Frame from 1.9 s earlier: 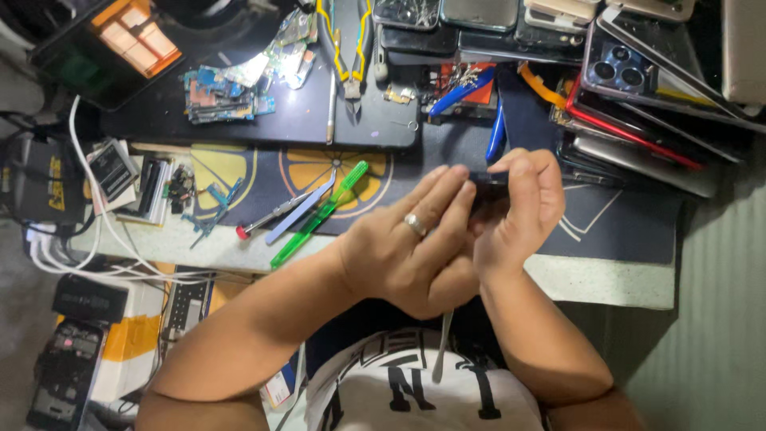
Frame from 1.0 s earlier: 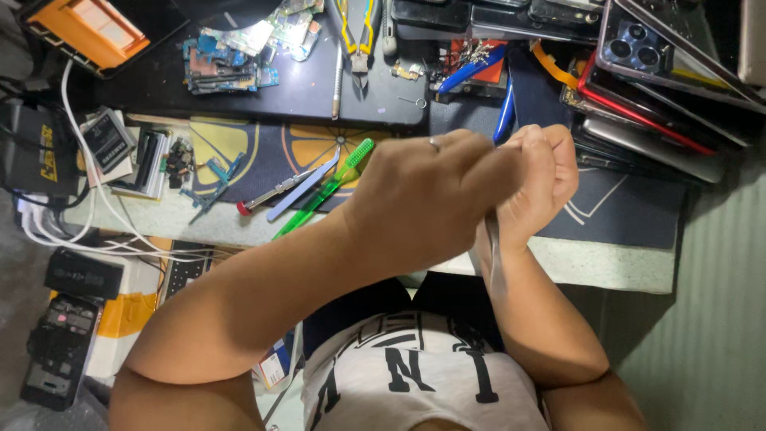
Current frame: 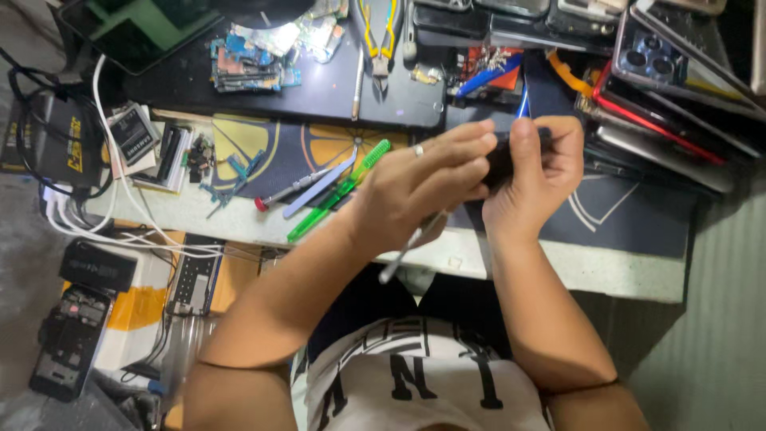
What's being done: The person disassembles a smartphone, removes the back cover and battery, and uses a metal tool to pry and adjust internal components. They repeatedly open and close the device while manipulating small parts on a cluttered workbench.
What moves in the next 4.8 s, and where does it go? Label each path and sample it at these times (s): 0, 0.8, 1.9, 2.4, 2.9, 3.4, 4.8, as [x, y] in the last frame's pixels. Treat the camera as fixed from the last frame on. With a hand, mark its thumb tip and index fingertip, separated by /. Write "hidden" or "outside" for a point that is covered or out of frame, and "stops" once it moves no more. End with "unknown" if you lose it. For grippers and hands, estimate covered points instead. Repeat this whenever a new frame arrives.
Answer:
dark smartphone: [503, 156] [499, 166] [504, 168] [503, 166] [499, 170] [492, 184] [516, 167]
metal pry tool: [413, 243] [395, 196] [454, 281] [461, 283] [470, 280] [466, 110] [393, 195]
left hand: [478, 192]/[484, 165] [462, 167]/[459, 159] [478, 192]/[467, 197] [479, 195]/[461, 193] [487, 190]/[467, 190] [500, 150]/[469, 145] [441, 184]/[427, 163]
right hand: [526, 125]/[532, 141] [533, 135]/[533, 153] [542, 143]/[537, 167] [536, 147]/[533, 167] [542, 146]/[538, 172] [541, 140]/[537, 164] [605, 140]/[576, 155]

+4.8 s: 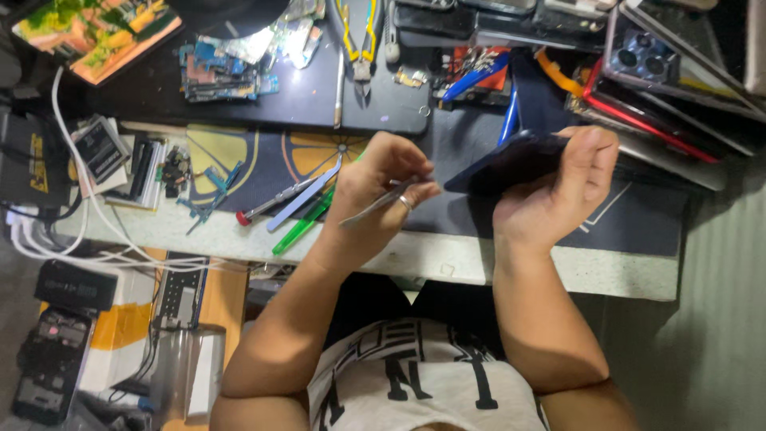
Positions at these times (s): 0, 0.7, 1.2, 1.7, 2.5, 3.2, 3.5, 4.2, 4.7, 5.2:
dark smartphone: [509, 168] [515, 168] [526, 166] [519, 172] [513, 172] [500, 179] [426, 264] [501, 206] [503, 214] [500, 219]
metal pry tool: [383, 201] [398, 210] [423, 228] [469, 277] [413, 244] [440, 280] [420, 240] [451, 263] [476, 280] [469, 297]
left hand: [433, 188]/[417, 167] [469, 186]/[465, 164] [494, 196]/[478, 179] [497, 214]/[485, 211] [477, 197]/[462, 187] [479, 205]/[451, 207] [457, 202]/[461, 184] [417, 185]/[430, 181] [491, 250]/[485, 225] [491, 254]/[489, 232]
right hand: [600, 139]/[570, 154] [596, 143]/[573, 152] [598, 141]/[571, 153] [581, 151]/[562, 169] [581, 146]/[560, 161] [553, 153]/[543, 170] [536, 178]/[524, 185] [608, 175]/[557, 173] [589, 150]/[557, 168] [589, 148]/[554, 164]

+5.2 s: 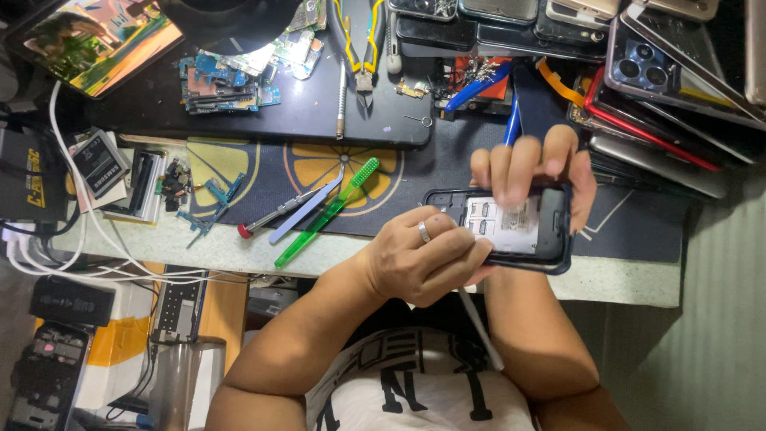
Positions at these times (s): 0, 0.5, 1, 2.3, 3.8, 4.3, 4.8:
dark smartphone: [499, 227] [484, 213] [489, 201] [475, 209] [470, 198] [464, 198] [487, 204]
metal pry tool: [469, 306] [452, 302] [454, 275] [345, 215] [388, 278] [430, 301] [437, 292]
left hand: [490, 263]/[488, 241] [478, 248]/[470, 233] [481, 236]/[466, 221] [403, 205]/[400, 190] [426, 231]/[429, 218] [452, 226]/[436, 241] [442, 200]/[455, 192]
right hand: [587, 155]/[552, 172] [613, 127]/[561, 159] [496, 225]/[528, 179] [511, 211]/[516, 200] [492, 188]/[493, 179] [483, 191]/[489, 181] [476, 187]/[487, 179]

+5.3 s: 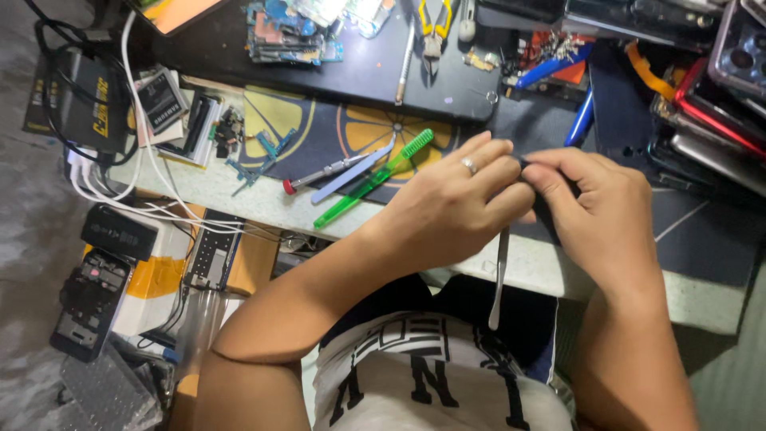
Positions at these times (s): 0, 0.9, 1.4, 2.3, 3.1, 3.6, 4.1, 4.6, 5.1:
dark smartphone: [533, 186] [518, 179] [511, 178] [511, 182] [513, 183] [507, 186] [508, 183] [514, 180] [516, 209]
metal pry tool: [502, 266] [422, 249] [449, 276] [445, 263] [424, 255] [424, 227] [435, 277] [453, 275] [485, 228]
left hand: [525, 214]/[518, 194] [481, 215]/[480, 194] [482, 206]/[459, 220] [486, 200]/[468, 201] [478, 203]/[456, 206] [481, 198]/[478, 186] [479, 227]/[456, 221] [495, 219]/[480, 215] [485, 203]/[502, 189]
right hand: [527, 162]/[532, 151] [534, 166]/[542, 163] [524, 163]/[542, 177] [523, 167]/[543, 186] [524, 164]/[543, 186] [519, 169]/[540, 192] [519, 164]/[542, 190] [528, 173]/[543, 192] [517, 180]/[540, 199]

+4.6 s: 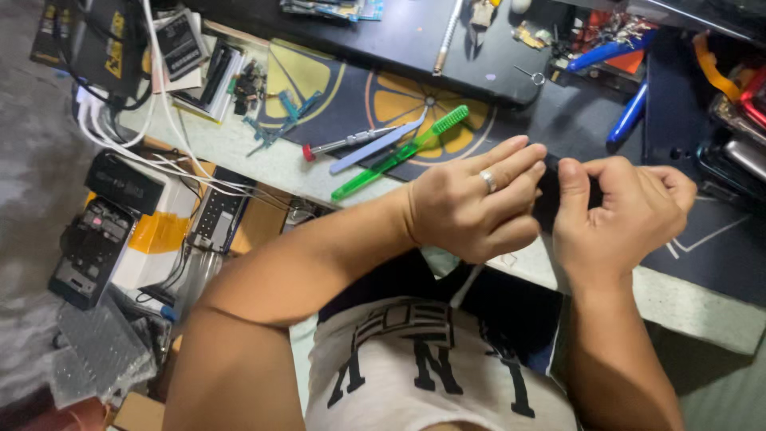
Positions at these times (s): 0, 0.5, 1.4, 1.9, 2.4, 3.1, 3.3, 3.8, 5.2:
dark smartphone: [548, 177] [545, 208] [546, 210] [545, 213] [541, 217] [537, 206] [532, 204] [536, 207] [528, 216]
metal pry tool: [476, 271] [513, 224] [435, 258] [427, 243] [423, 237] [411, 248] [443, 262] stops
left hand: [527, 216]/[511, 210] [515, 199]/[537, 186] [469, 229]/[491, 217] [483, 205]/[478, 196] [480, 203]/[484, 190] [466, 199]/[463, 191] [487, 215]/[473, 201] [463, 207]/[477, 194] [484, 230]/[511, 178]
right hand: [562, 171]/[573, 193] [549, 178]/[569, 199] [509, 220]/[544, 225] [600, 260]/[629, 250] [580, 265]/[599, 254] [530, 245]/[573, 179] [522, 245]/[569, 179] [517, 244]/[567, 183] [526, 240]/[563, 183]

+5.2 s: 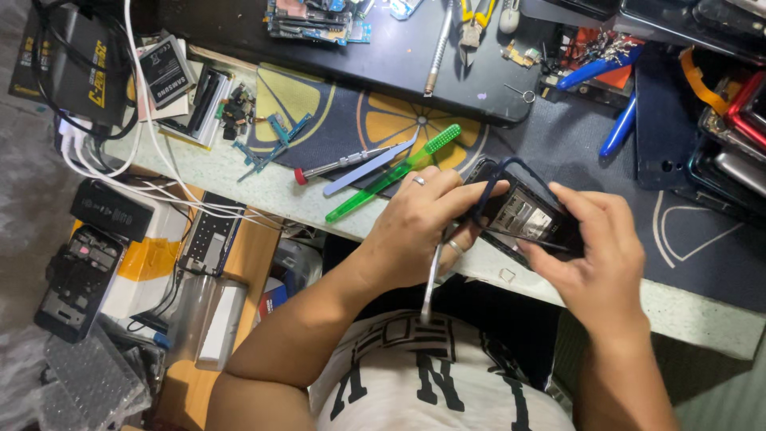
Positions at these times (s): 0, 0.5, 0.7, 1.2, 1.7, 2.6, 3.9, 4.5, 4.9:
dark smartphone: [522, 218] [527, 223] [527, 221] [531, 222] [535, 230] [620, 197] [628, 189] [617, 198] [608, 185]
metal pry tool: [434, 263] [468, 281] [468, 282] [471, 282] [458, 293] [386, 206] [499, 211] [523, 231] [521, 326]
dark blue phone bezel frame: [527, 206] [548, 190] [550, 201] [582, 178] [551, 195] [605, 178] [620, 163] [601, 169] [603, 157]
left hand: [477, 233]/[503, 180] [503, 250]/[510, 190] [505, 251]/[511, 191] [503, 250]/[512, 192] [482, 223]/[510, 186] [454, 209]/[445, 196] [605, 223]/[613, 204] [597, 227]/[603, 215] [580, 251]/[562, 244]
right hand: [520, 241]/[557, 184] [558, 210]/[576, 190] [581, 204]/[585, 197] [591, 209]/[594, 184] [573, 216]/[577, 172] [578, 202]/[612, 188] [579, 197]/[603, 175] [575, 200]/[594, 174] [579, 196]/[594, 185]

